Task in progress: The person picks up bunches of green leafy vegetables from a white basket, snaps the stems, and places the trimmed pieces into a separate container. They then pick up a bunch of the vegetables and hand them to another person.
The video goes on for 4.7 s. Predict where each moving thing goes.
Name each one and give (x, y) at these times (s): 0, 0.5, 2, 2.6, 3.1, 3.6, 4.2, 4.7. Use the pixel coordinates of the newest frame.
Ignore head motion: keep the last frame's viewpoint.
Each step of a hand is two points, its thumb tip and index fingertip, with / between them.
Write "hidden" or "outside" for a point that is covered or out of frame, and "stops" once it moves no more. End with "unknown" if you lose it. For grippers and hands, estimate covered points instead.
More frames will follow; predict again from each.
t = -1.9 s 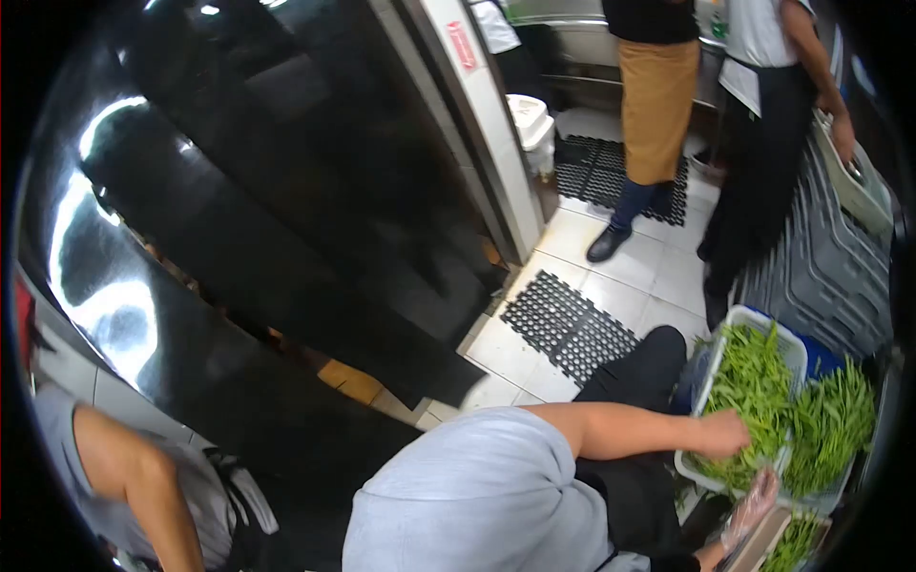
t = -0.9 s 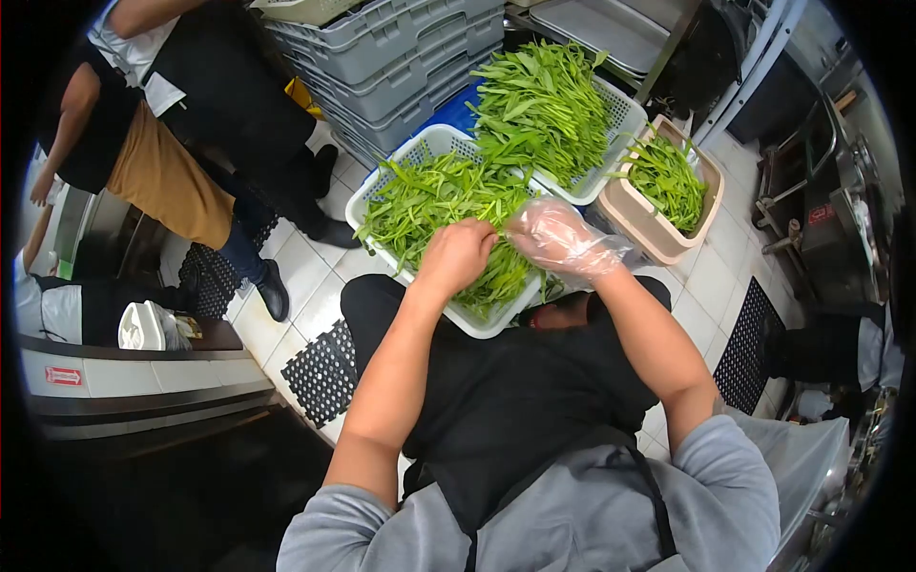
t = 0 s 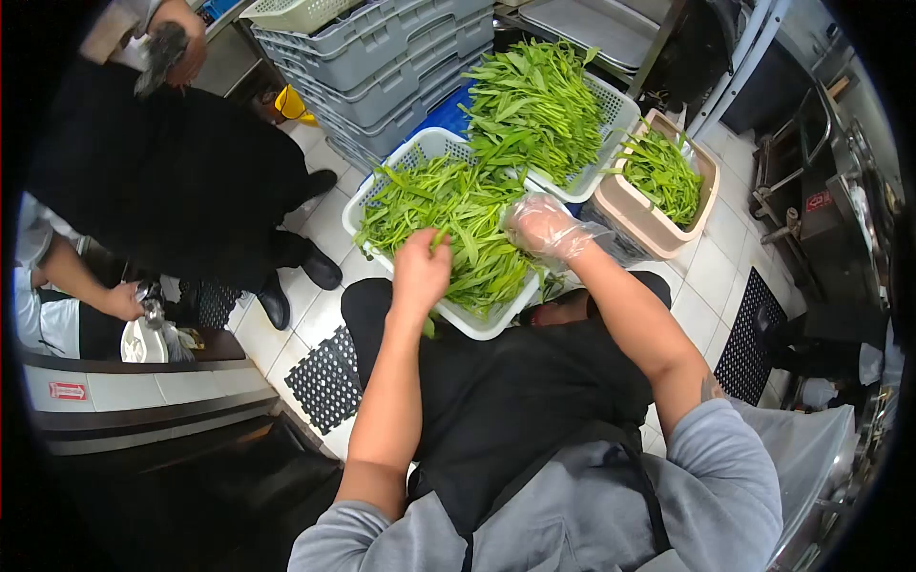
small bunch of green leafy stems: (435, 246) (462, 235) (400, 292) (425, 316) (379, 305) (198, 440) (408, 321) (408, 319)
left hand: (446, 245)/(442, 236) (475, 235)/(464, 220) (446, 259)/(438, 262) (449, 255)/(441, 252) (374, 264)/(367, 271) (221, 443)/(222, 390) (437, 284)/(422, 280) (434, 285)/(420, 281)
right hand: (520, 230)/(515, 224) (518, 212)/(503, 189) (487, 232)/(488, 220) (495, 267)/(490, 229) (502, 247)/(498, 227) (524, 242)/(517, 226) (529, 247)/(529, 241) (527, 248)/(527, 242)

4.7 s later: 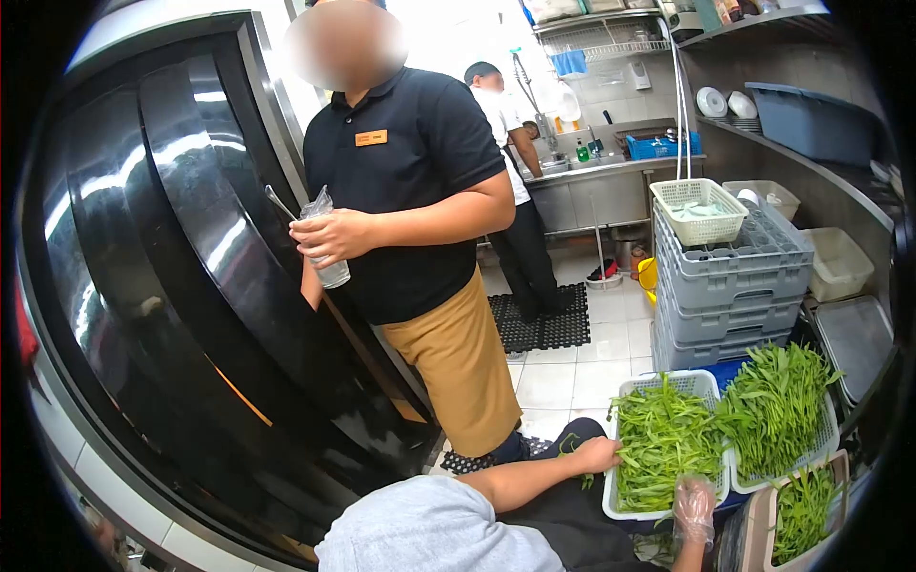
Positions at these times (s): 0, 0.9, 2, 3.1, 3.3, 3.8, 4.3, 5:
small bunch of green leafy stems: (587, 462) (586, 460) (103, 340) (434, 479) (432, 488) (543, 442) hidden hidden
left hand: (619, 460)/(615, 452) (627, 430)/(619, 427) unknown
right hand: (682, 488)/(686, 486) (681, 487)/(685, 487) (684, 488)/(688, 484) (685, 486)/(686, 486) (685, 484)/(688, 483) (708, 485)/(690, 486) (665, 505)/(674, 491) unknown

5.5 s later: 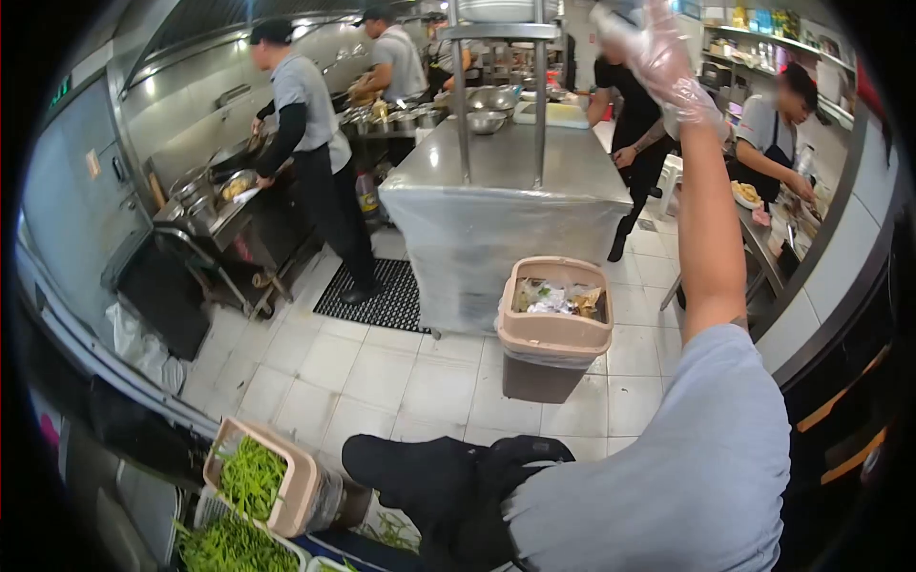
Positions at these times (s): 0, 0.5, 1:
left hand: (371, 548)/(363, 555) outside outside
right hand: (601, 54)/(598, 26) (377, 571)/(372, 548) outside

